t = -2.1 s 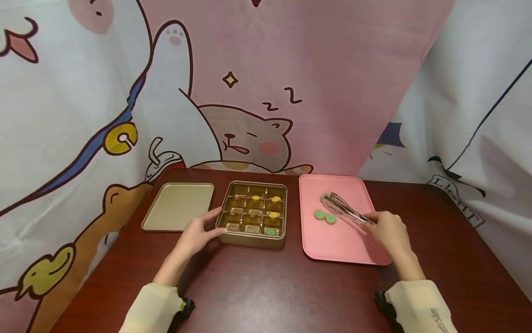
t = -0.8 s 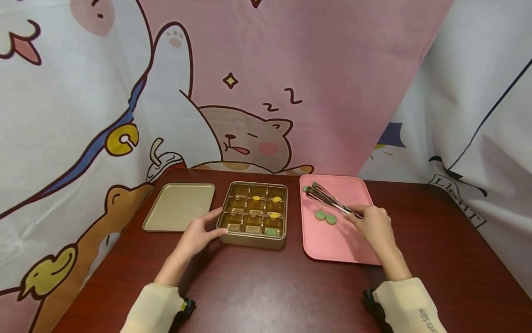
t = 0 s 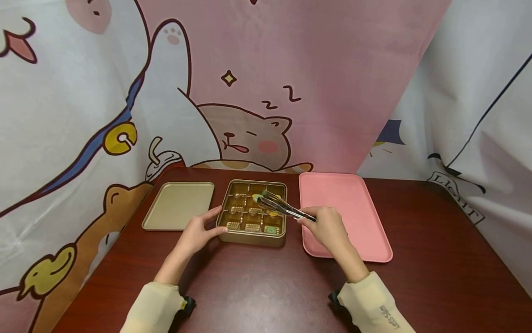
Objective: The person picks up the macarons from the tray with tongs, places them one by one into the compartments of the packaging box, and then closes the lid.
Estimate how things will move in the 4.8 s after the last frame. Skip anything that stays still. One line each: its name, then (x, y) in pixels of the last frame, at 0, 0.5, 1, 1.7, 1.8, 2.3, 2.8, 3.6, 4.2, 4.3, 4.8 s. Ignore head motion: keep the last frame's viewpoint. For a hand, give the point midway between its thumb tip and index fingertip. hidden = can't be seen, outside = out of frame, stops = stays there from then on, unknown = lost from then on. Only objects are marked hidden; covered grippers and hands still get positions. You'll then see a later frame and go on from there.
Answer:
metal tongs: (291, 211) (302, 210) (345, 215) (367, 235) (367, 236) (367, 233) (353, 226) (290, 224) (287, 226) (294, 222) (344, 217)
green macaron: (257, 198) (254, 212) stops
green macaron: (331, 218) (331, 218) (331, 218) (331, 218) (331, 218) (337, 215) (323, 207) (261, 212) (250, 228) stops
right hand: (304, 217) (315, 215) (355, 219) (379, 239) (379, 240) (383, 239) (368, 233) (304, 231) (300, 231) (307, 228) (354, 222)

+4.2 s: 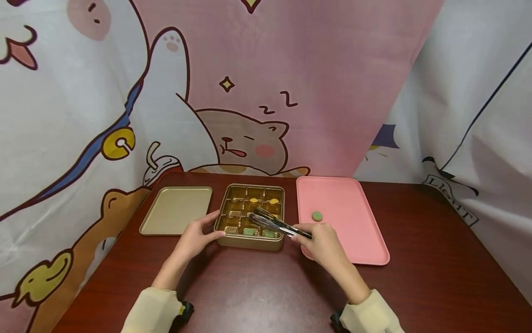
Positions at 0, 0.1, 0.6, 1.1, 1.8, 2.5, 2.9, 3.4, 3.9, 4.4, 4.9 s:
metal tongs: (285, 228) (292, 225) (341, 219) (349, 230) (335, 223) (273, 224) (258, 228) (304, 212) (368, 216) (389, 237) (394, 240)
green macaron: (317, 216) (317, 216) (317, 216) (320, 214) (307, 208) (245, 212) (230, 230) stops
right hand: (298, 234) (304, 231) (351, 225) (363, 236) (348, 230) (287, 230) (271, 232) (313, 218) (381, 222) (401, 239) (384, 224)

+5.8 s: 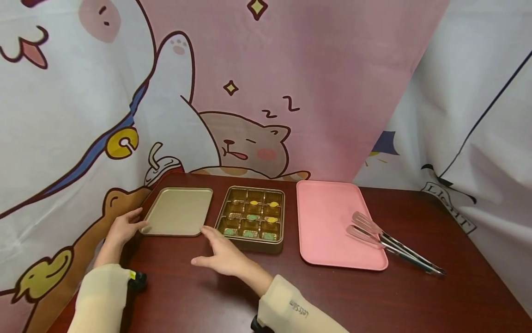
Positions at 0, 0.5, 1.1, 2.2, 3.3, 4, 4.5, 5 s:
square gold tin lid: (177, 211) (178, 216) (173, 207) (244, 181) (250, 213) stops
left hand: (148, 215) (148, 224) (144, 213) (210, 168) (227, 206) (230, 206) (231, 189) (235, 185)
right hand: (201, 244) (199, 239) (209, 220) (292, 180) (286, 212) (288, 214) (290, 196) (287, 191)

